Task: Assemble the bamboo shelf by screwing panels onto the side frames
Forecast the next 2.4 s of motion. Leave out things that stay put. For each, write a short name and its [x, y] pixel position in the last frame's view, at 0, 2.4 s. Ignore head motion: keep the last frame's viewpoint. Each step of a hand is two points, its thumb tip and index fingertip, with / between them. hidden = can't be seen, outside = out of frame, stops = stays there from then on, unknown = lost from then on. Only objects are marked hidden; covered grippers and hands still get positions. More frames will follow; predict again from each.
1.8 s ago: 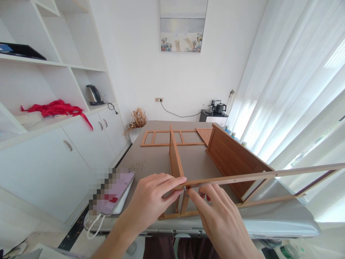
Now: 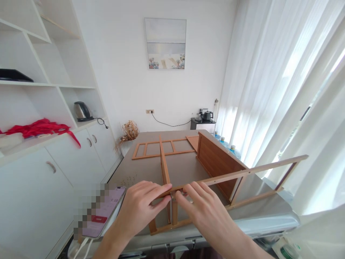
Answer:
long bamboo side frame: [229, 176] [219, 191]
light bamboo shelf panel: [164, 166] [168, 175]
small metal hex key: [173, 196] [190, 199]
left hand: [168, 196]/[173, 187] [141, 162]/[140, 161]
right hand: [189, 198]/[181, 201] [189, 206]/[187, 204]

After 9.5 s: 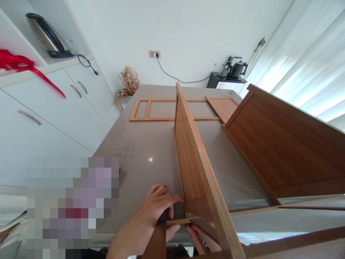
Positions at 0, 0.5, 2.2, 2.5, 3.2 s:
long bamboo side frame: [264, 246] [264, 247] [271, 227] [269, 222] [268, 212]

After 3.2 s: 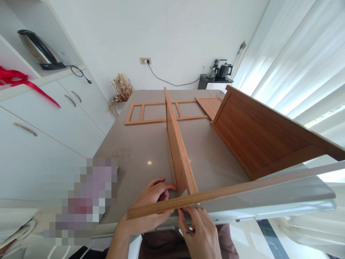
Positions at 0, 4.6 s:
long bamboo side frame: [243, 188] [234, 182]
light bamboo shelf panel: [177, 147] [138, 156]
dark bamboo shelf panel: [259, 137] [231, 147]
left hand: [169, 207]/[176, 193] [50, 257]/[46, 251]

